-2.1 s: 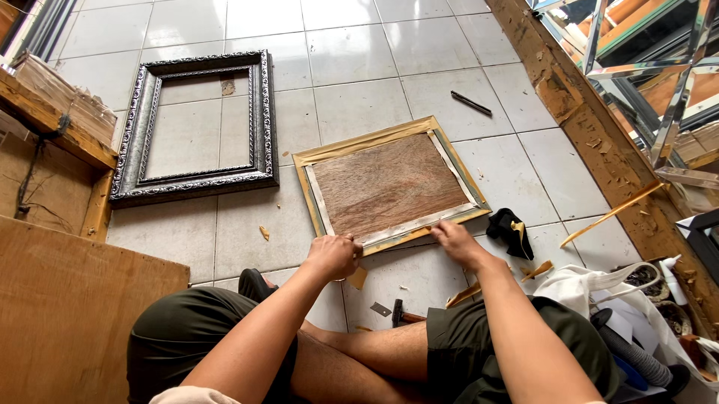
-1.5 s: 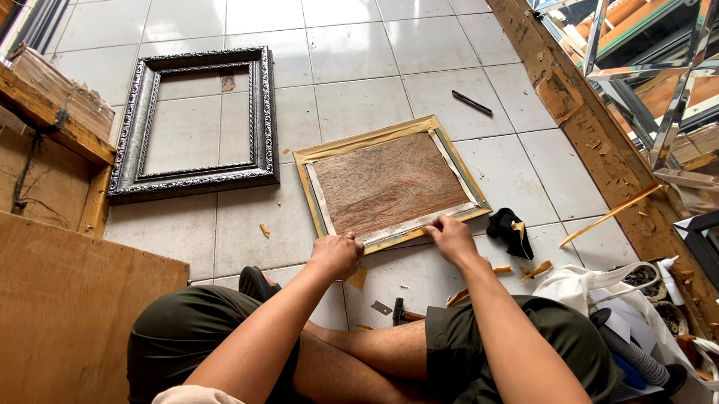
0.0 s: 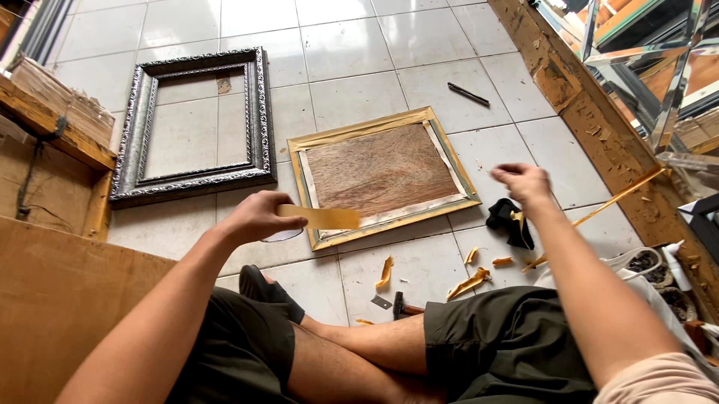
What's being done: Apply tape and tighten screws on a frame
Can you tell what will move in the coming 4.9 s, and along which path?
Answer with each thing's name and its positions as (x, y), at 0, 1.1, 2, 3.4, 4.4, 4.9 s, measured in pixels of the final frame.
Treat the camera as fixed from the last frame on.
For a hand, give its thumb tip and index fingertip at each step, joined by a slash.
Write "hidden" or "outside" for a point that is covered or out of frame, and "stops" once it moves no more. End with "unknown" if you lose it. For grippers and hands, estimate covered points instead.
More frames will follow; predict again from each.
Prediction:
roll of brown tape: (283, 224) (295, 241) (293, 249) (290, 250) (296, 251) (296, 252)
black cloth: (509, 222) (509, 222) (509, 222) (509, 222) (344, 234) (462, 198)
left hand: (306, 230)/(296, 220) (319, 233)/(302, 229) (318, 241)/(308, 234) (316, 243)/(307, 234) stops
right hand: (490, 171)/(498, 167) (476, 185)/(482, 183) (479, 192)/(479, 189) (475, 190)/(478, 192) (346, 252)/(340, 241) (476, 210)/(464, 201)

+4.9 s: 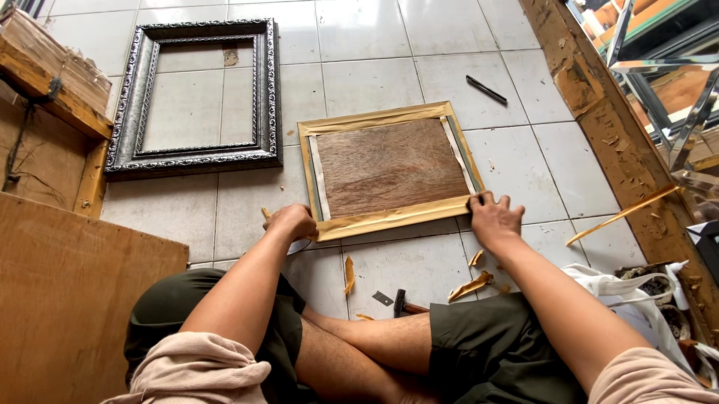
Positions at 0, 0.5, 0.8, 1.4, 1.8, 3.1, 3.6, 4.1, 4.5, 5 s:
roll of brown tape: (299, 242) (302, 241) (301, 240) (299, 243) (298, 243) (321, 241) (322, 239) (324, 240) stops
black cloth: (477, 202) (345, 221) (339, 227) (330, 228) (323, 228) (516, 213) stops
small metal blade: (382, 299) (382, 299) (382, 299) (382, 299) (382, 299) (382, 299) (369, 282) (345, 222) stops
left hand: (315, 235)/(313, 225) (313, 230)/(307, 219) (312, 229)/(305, 219) (303, 228)/(299, 221) (306, 226)/(300, 219) (338, 226)/(338, 224) (334, 213)/(337, 202) (333, 213)/(342, 211) stops
right hand: (485, 213)/(473, 201) (347, 237)/(334, 226) (356, 246)/(329, 232) (337, 244)/(319, 228) (329, 244)/(305, 227) (377, 304)/(387, 285) (373, 286)/(373, 285) (347, 227)/(350, 228) (347, 228)/(345, 228) (343, 228)/(342, 227)

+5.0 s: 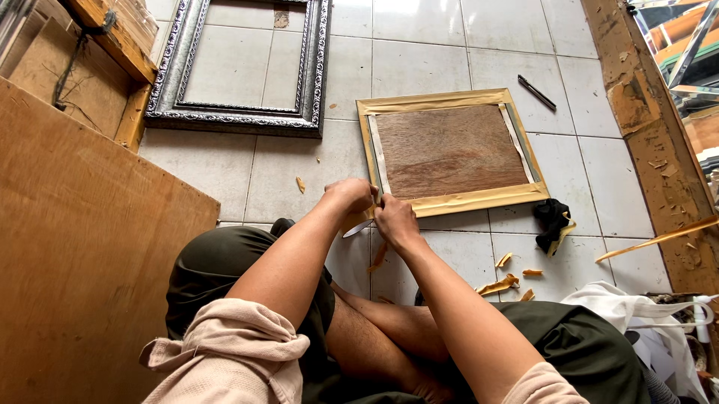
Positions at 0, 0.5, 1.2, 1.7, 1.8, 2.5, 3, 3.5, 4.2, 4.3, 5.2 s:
roll of brown tape: (357, 222) (358, 223) (356, 225) (365, 178) (362, 164) (392, 182) (409, 203) (347, 199) (353, 202) stops
black cloth: (552, 224) (552, 224) (552, 224) (552, 224) (552, 224) (552, 224) (552, 224) (552, 224) (552, 224) (552, 224) (581, 226)
small metal blade: (379, 200) (378, 200) (383, 246) (384, 271) stops
left hand: (364, 197)/(374, 195) (364, 197)/(373, 196) (370, 203)/(374, 196) (384, 162)/(378, 142) (372, 145)/(361, 127) (396, 205)/(399, 157) (419, 226)/(430, 174) (375, 196)/(356, 178) (375, 198)/(367, 186) (375, 199)/(368, 187) (369, 199)/(364, 187)
right hand: (379, 211)/(377, 209) (381, 210)/(379, 209) (383, 246)/(390, 253) (398, 208)/(395, 222) (399, 196)/(395, 211) (502, 225)/(506, 219) (441, 203)/(452, 191) (480, 207)/(485, 208) (483, 214)/(489, 213) (483, 214)/(488, 214) (540, 215)/(554, 198)

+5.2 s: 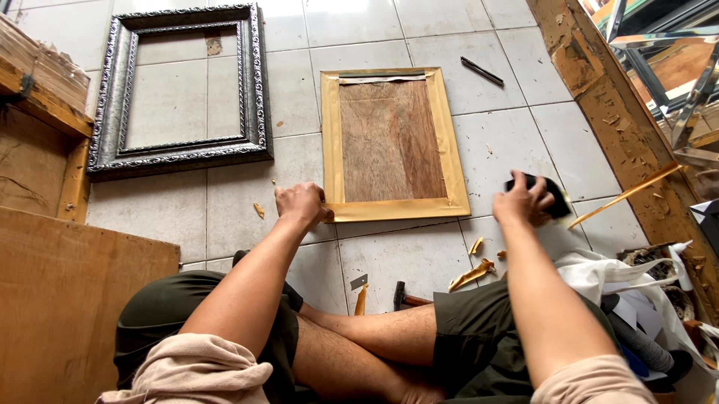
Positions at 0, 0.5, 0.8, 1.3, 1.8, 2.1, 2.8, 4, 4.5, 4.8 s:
roll of brown tape: (316, 215) (323, 218) (325, 218) hidden hidden hidden hidden (340, 228) stops
black cloth: (544, 198) (441, 217) (382, 228) (448, 213) (376, 221) (409, 213) (350, 235) (429, 301) stops
small metal blade: (358, 282) (358, 282) (358, 282) (358, 282) (358, 282) (358, 282) (358, 282) (372, 213) (362, 215) (362, 215)
left hand: (328, 212)/(322, 201) (334, 213)/(324, 206) (335, 214)/(323, 207) (331, 215)/(326, 209) (332, 215)/(325, 210) (329, 212)/(327, 209) (328, 214)/(324, 211) (354, 227)/(341, 191) (347, 220)/(349, 194) (344, 216)/(348, 194)
right hand: (501, 194)/(512, 175) (439, 211)/(448, 189) (365, 235)/(349, 220) (456, 224)/(444, 203) (364, 228)/(347, 212) (419, 219)/(406, 205) (370, 241)/(351, 225) (370, 218)/(376, 216) (362, 215)/(370, 222) (363, 215)/(368, 222)

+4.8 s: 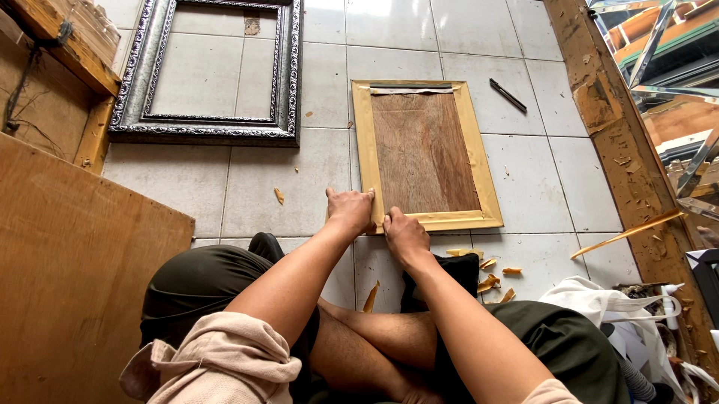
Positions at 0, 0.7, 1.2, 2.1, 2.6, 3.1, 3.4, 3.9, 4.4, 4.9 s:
wooden picture frame with plywood backing: (422, 153) (422, 153) (413, 157) (430, 177) (448, 145) (412, 156) stops
roll of brown tape: (364, 226) (371, 211) (376, 233) (349, 158) (344, 150) (370, 215) (381, 215) (384, 219) (351, 235) (344, 243)
small metal blade: (386, 217) (423, 297) stops
left hand: (368, 216)/(373, 194) (388, 217)/(383, 188) (393, 226)/(379, 211) (340, 159)/(349, 163) (354, 149)/(336, 145) (383, 206)/(380, 208) (396, 204)/(393, 207) (397, 213)/(401, 218) (371, 223)/(353, 225) (371, 231)/(358, 226)
right hand: (388, 217)/(391, 224) (407, 261)/(426, 269) (468, 211)/(480, 217) (530, 201)/(523, 212) (461, 218)/(454, 226) (419, 225)/(418, 220) (418, 237)/(430, 222) (435, 230)/(437, 223) (479, 199)/(484, 196) (472, 208)/(476, 208)

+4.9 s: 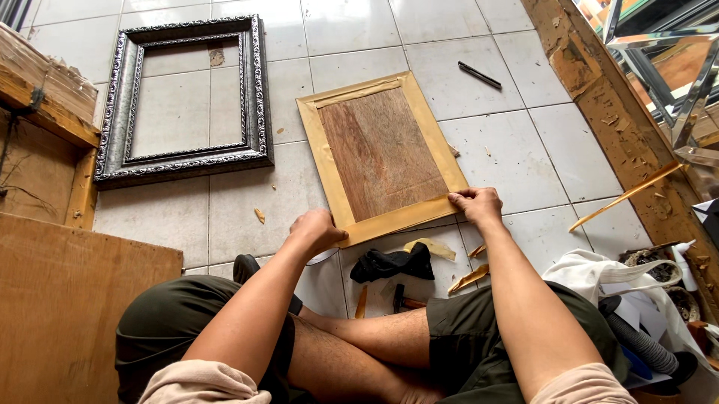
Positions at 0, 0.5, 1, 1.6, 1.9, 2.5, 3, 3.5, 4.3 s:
black cloth: (392, 264) (392, 264) (392, 264) (396, 254) (391, 219) (439, 201) (384, 228) (468, 270) (468, 270)
small metal blade: (385, 291) (385, 291) (385, 291) (385, 291) (385, 291) (385, 291) (385, 291) (385, 291) (352, 231)
right hand: (451, 195)/(455, 194) (450, 198)/(456, 195) (455, 207)/(468, 188) (390, 244)/(375, 242) (403, 237)/(388, 216) (451, 225)/(446, 198) (415, 248)/(387, 222) (342, 278)/(356, 265) (360, 228)/(363, 230)

